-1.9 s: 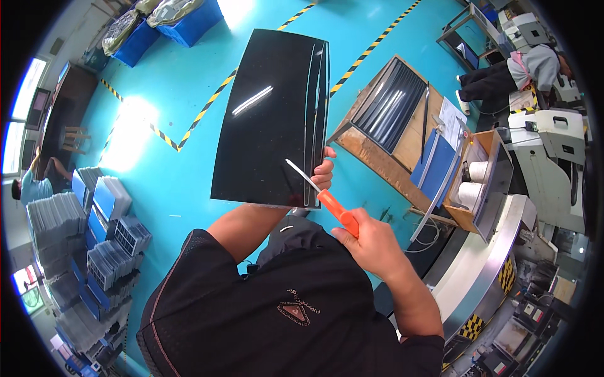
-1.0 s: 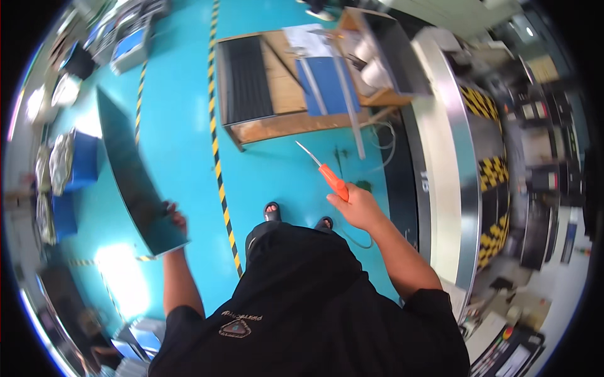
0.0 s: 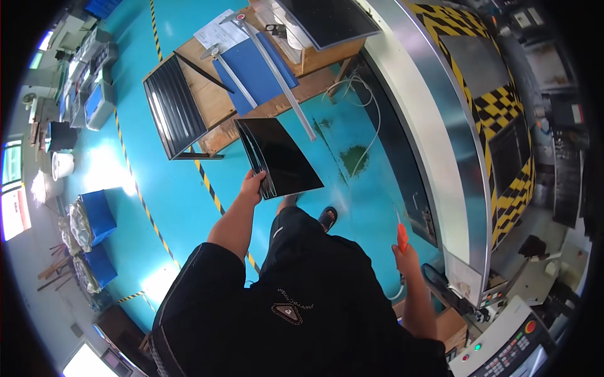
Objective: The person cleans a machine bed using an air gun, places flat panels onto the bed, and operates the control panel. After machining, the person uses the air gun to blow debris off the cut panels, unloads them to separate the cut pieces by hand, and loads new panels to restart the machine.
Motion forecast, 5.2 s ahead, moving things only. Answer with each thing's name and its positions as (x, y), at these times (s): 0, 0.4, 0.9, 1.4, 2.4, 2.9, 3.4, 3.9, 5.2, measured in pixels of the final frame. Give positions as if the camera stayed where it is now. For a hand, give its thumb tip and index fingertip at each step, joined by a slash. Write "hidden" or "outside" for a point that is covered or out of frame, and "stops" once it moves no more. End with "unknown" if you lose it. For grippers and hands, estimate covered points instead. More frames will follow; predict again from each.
orange air gun: (402, 236) (385, 215) (404, 166) hidden (510, 35) (511, 21) (525, 69) (546, 75) (476, 73)
glossy black panel with edge cuts: (277, 157) (291, 133) (299, 97) (299, 97) (299, 97) (299, 97) (299, 97) (299, 97) hidden
left hand: (263, 171)/(262, 167) (274, 135)/(272, 131) (282, 155)/(283, 159) (311, 47)/(315, 43) (363, 77)/(367, 81) (367, 75)/(373, 81) (355, 96)/(355, 102) (354, 106)/(355, 111) (194, 152)/(195, 150)
right hand: (393, 246)/(400, 249) (384, 243)/(390, 250) (397, 217)/(401, 222) (420, 167)/(420, 163) (480, 63)/(474, 71) (472, 83)/(472, 95) (471, 129)/(473, 140) (506, 100)/(499, 107) (471, 94)/(476, 102)

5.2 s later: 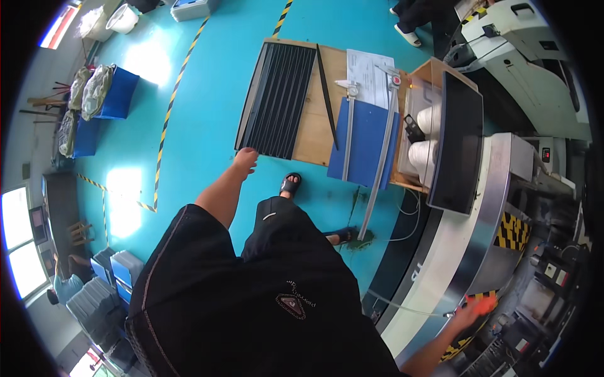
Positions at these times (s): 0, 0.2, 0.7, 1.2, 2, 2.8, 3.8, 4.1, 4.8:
orange air gun: (482, 305) (455, 331) (429, 318) stops
slotted black and clear panel: (277, 100) (277, 100) (276, 101) (273, 101) (271, 101) (348, 119) (374, 112) (386, 109) (383, 114)
left hand: (259, 155)/(259, 151) (243, 153)/(240, 152) (240, 148)/(241, 152) (240, 149)/(241, 155) (240, 154)/(242, 154) (257, 158)/(281, 128) (267, 168)/(296, 139) (272, 177)/(298, 141) (274, 190)/(295, 142)
right hand: (471, 298)/(469, 299) (462, 324)/(455, 329) (365, 238)/(372, 232) (302, 160)/(310, 159) (303, 128)/(304, 125) (398, 157)/(391, 141) (419, 170)/(421, 152) (420, 177)/(428, 154) (421, 179)/(426, 158)

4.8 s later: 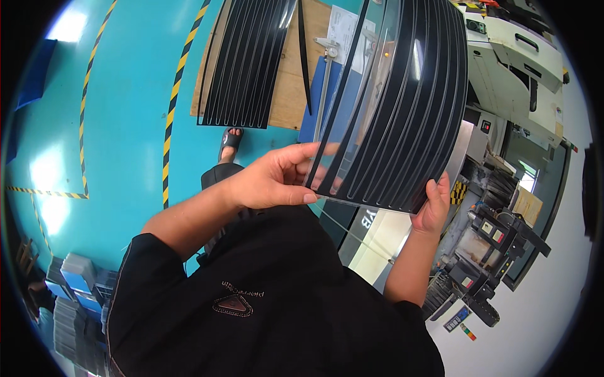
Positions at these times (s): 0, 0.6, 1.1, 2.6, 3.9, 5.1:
slotted black and clear panel: (396, 106) (400, 118) (389, 112) (208, 20) (364, 70) (374, 84)
left hand: (310, 201)/(338, 146) (314, 165)/(320, 162) (315, 158)/(319, 157) (148, 95)/(157, 70) (309, 129)/(331, 103) (317, 149)/(332, 110)
right hand: (431, 182)/(433, 160) (450, 194)/(449, 167) (445, 186)/(443, 162) (308, 110)/(316, 100) (330, 160)/(353, 141) (359, 171)/(372, 163)

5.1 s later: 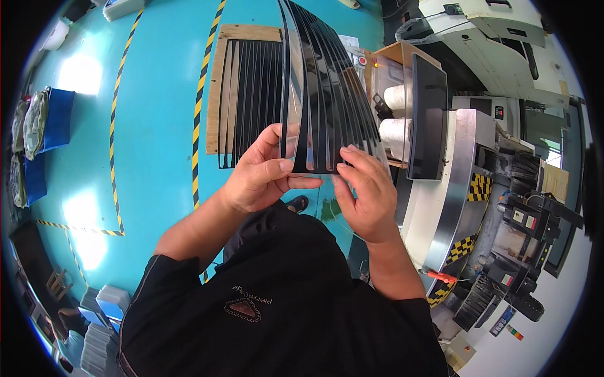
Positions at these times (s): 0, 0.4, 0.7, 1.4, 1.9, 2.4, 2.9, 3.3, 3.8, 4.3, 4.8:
slotted black and clear panel: (326, 94) (281, 84) (256, 99) hidden hidden hidden hidden hidden hidden hidden hidden
left hand: (288, 161)/(296, 126) (229, 152)/(236, 130) (241, 156)/(245, 141) (365, 268)/(368, 263) (361, 273)/(362, 268) (358, 271)/(359, 266) (354, 268)/(354, 262) (350, 261)/(348, 255) (337, 246)/(335, 240) (331, 242)/(329, 236) (330, 240)/(329, 235)
right hand: (336, 175)/(341, 164) (338, 201)/(342, 191) (330, 249)/(333, 249) outside outside outside outside outside outside stops

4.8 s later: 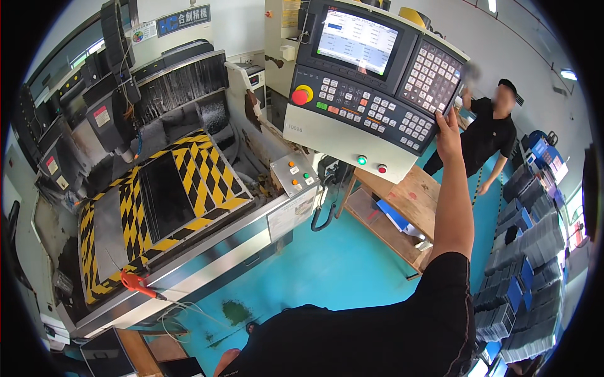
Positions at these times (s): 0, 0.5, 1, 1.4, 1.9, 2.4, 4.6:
right hand: (439, 111)/(444, 100) (441, 99)/(443, 90) (431, 94)/(446, 84) (443, 93)/(449, 85) (438, 107)/(444, 94) (440, 111)/(446, 100) (440, 107)/(441, 98)

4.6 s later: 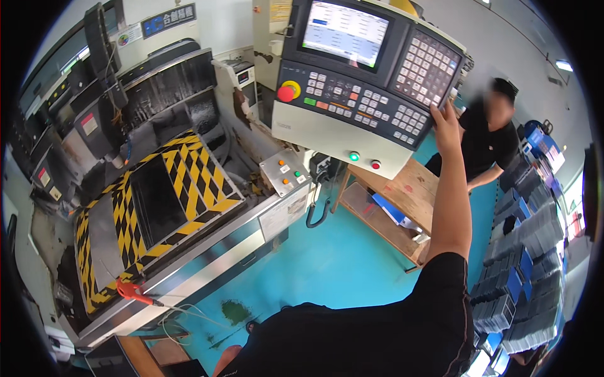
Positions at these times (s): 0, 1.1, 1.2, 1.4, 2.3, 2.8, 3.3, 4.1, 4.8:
orange air gun: (129, 290) (117, 289) (110, 290) (104, 320) (111, 232) (101, 225) (97, 215) (104, 275) (100, 210)
left hand: (247, 355)/(245, 353) (153, 354)/(155, 351) (149, 356)/(150, 353) (132, 363)/(132, 360) (144, 375)/outside outside outside outside outside
right hand: (434, 100)/(435, 91) (144, 288)/(134, 270) (137, 286)/(130, 273) (136, 313)/(138, 307) (134, 237)/(146, 236) (113, 228)/(118, 234) (111, 220)/(117, 221) (132, 288)/(142, 280) (116, 217)/(124, 221)

